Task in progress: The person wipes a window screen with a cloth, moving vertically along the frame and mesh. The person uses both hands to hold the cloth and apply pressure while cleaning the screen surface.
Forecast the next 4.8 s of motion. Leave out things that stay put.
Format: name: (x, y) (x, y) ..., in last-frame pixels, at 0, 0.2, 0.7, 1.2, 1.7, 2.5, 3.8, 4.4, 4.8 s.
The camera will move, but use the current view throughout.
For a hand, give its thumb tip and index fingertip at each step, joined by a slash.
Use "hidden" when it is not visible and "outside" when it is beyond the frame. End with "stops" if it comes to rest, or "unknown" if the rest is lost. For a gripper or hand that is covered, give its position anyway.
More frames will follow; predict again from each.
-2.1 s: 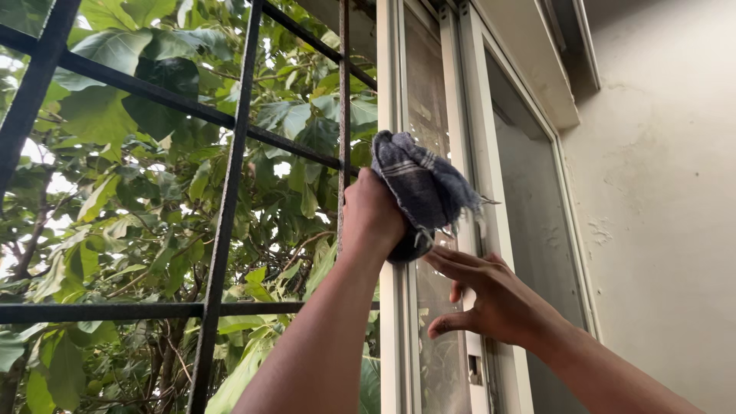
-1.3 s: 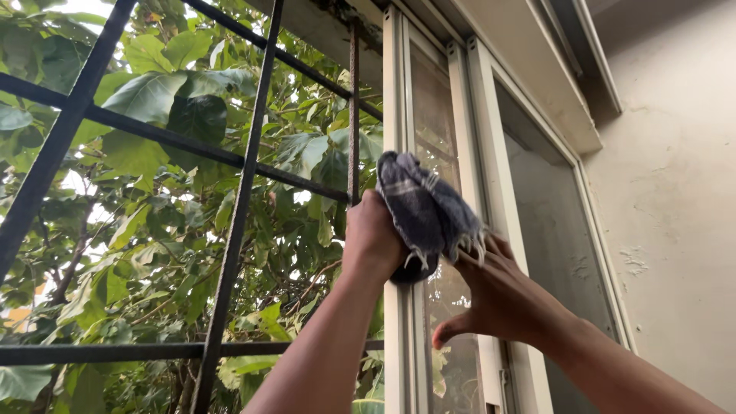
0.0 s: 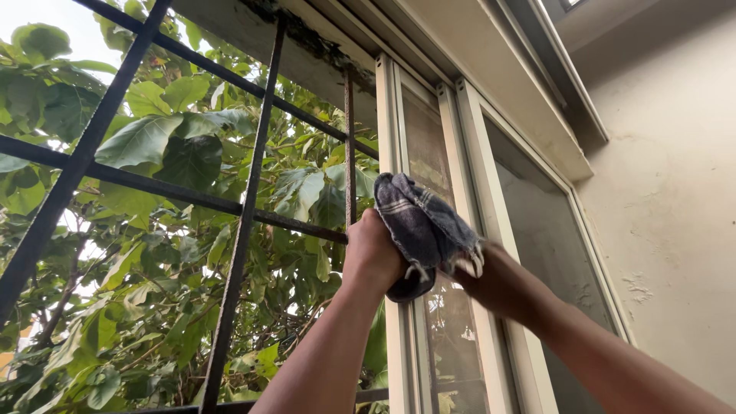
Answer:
dark blue checked cloth: (422, 230) (422, 221) (420, 209) (419, 208) (422, 221) (431, 247) (411, 235) (418, 251) (406, 222)
left hand: (410, 231)/(403, 226) (408, 222)/(382, 216) (396, 205)/(397, 210) (403, 209)/(392, 204) (404, 221)/(403, 217) (425, 230)/(401, 198) (404, 212)/(399, 206) (418, 233)/(401, 228) (352, 206)/(373, 223)
right hand: (444, 272)/(441, 259) (433, 257)/(426, 238) (429, 266)/(428, 237) (425, 267)/(424, 242) (432, 264)/(434, 248) (442, 245)/(431, 222) (421, 246)/(425, 226) (432, 248)/(426, 223) (390, 234)/(430, 195)

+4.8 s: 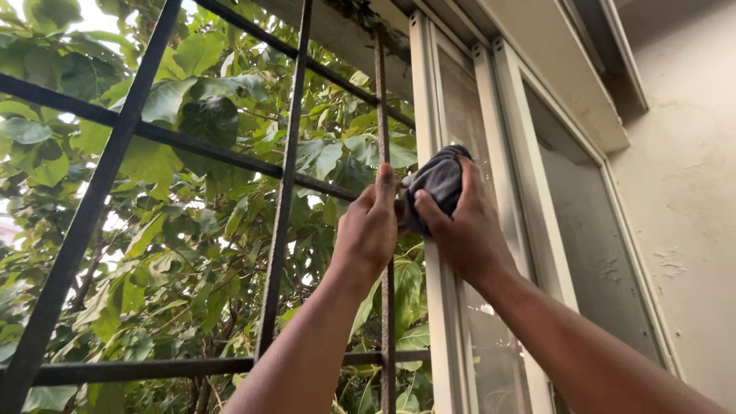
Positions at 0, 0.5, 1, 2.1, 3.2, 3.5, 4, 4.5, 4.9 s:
dark blue checked cloth: (437, 184) (440, 191) (447, 197) (452, 272) (440, 253) (433, 252) (437, 232) (446, 227) (453, 223)
white-framed sliding mesh screen: (474, 267) (474, 267) (474, 267) (468, 258) (449, 262) (446, 256) (439, 257) (428, 255) (428, 252)
left hand: (382, 166)/(401, 186) (383, 150)/(403, 190) (400, 159)/(420, 202) (450, 229)/(417, 214) (415, 215)/(385, 202) (419, 178)/(363, 192) (400, 180)/(373, 208) (380, 185)/(339, 186) (382, 185)/(343, 189)
right hand: (420, 196)/(462, 156) (433, 193)/(451, 181) (441, 198)/(450, 189) (449, 275)/(447, 248) (439, 260)/(440, 231) (431, 261)/(435, 222) (429, 236)/(443, 209) (434, 232)/(438, 206) (440, 228)/(446, 209)

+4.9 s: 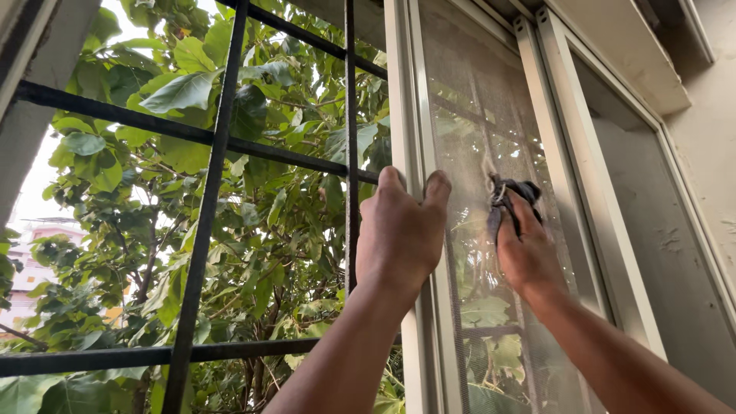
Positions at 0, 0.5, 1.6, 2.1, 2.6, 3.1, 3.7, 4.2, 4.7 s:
dark blue checked cloth: (513, 205) (520, 213) (450, 218) (472, 218) (513, 217) (511, 218) (538, 278) (522, 285) (480, 285)
left hand: (442, 171)/(394, 178) (436, 157)/(413, 206) (414, 179)/(390, 244) (424, 198)/(394, 125) (421, 193)/(406, 116) (413, 201)/(407, 128) (417, 227)/(408, 150) (423, 243)/(407, 161) (425, 254)/(410, 170)
right hand: (499, 212)/(503, 190) (506, 215)/(506, 192) (448, 255)/(436, 206) (468, 242)/(481, 208) (492, 215)/(492, 206) (491, 213)/(500, 187) (524, 286)/(533, 260) (514, 308)/(510, 267) (482, 324)/(477, 268)

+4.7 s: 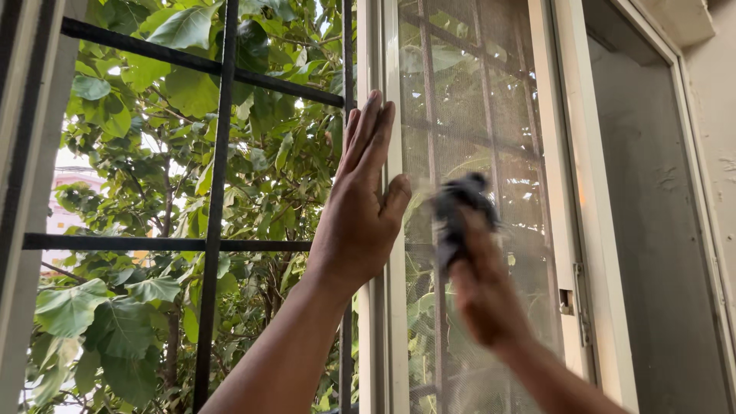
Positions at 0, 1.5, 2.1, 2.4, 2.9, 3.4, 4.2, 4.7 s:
dark blue checked cloth: (462, 215) (494, 156) (520, 194) (438, 161) (524, 224) (516, 231) (535, 260) (461, 254)
left hand: (405, 181)/(388, 100) (392, 103)/(391, 50) (397, 123)/(396, 58) (399, 151)/(390, 62) (402, 155)/(396, 63) (409, 200)/(383, 110) (405, 205)/(380, 116) (401, 222)/(371, 159)
right hand: (461, 249)/(461, 200) (473, 169)/(478, 138) (508, 196)/(518, 168) (428, 200)/(435, 145) (509, 237)/(517, 210) (502, 261)/(497, 227) (523, 261)/(532, 229) (459, 294)/(454, 242)

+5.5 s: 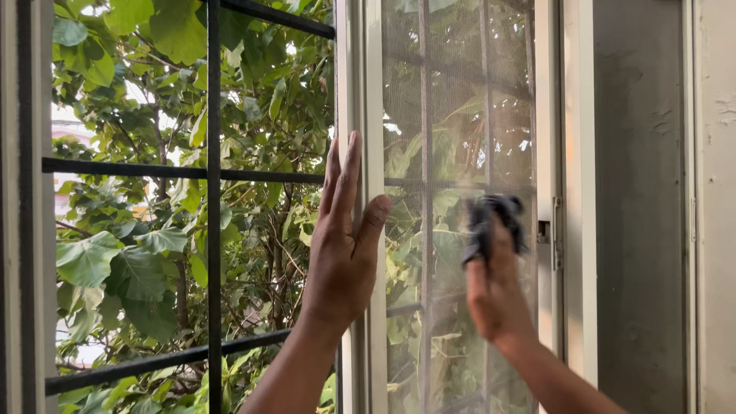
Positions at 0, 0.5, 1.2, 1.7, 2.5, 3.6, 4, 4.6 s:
dark blue checked cloth: (495, 225) (423, 189) (456, 104) (431, 67) (472, 54) (432, 67) (505, 124) (483, 143)
left hand: (383, 195)/(354, 137) (382, 197)/(351, 136) (384, 56)/outside (383, 25)/outside (386, 24)/outside (381, 14)/outside (383, 52)/outside (385, 81)/(357, 16)
right hand: (476, 257)/(486, 215) (420, 238)/(418, 184) (455, 127)/(449, 86) (419, 99)/(420, 49) (460, 69)/(450, 30) (420, 108)/(415, 65) (490, 138)/(495, 110) (474, 170)/(473, 133)

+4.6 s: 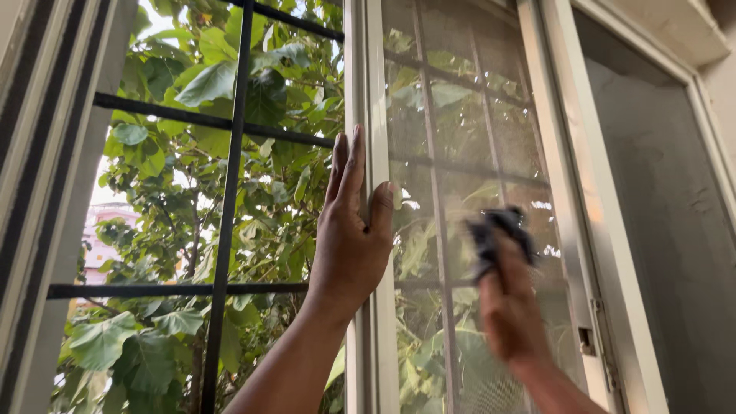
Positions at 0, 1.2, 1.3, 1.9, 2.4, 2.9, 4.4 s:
dark blue checked cloth: (501, 239) (446, 297) (483, 297) (475, 320) (455, 334) (499, 345) (489, 396)
left hand: (386, 185)/(356, 125) (379, 250)/(353, 193) (384, 263)/(357, 205) (382, 283)/(355, 222) (376, 299)/(357, 239) (368, 308)/(351, 250) (375, 369)/(335, 334)
right hand: (493, 270)/(489, 227) (444, 343)/(432, 293) (483, 334)/(470, 285) (469, 361)/(463, 301) (449, 376)/(448, 319) (472, 388)/(488, 337) outside/(488, 377)

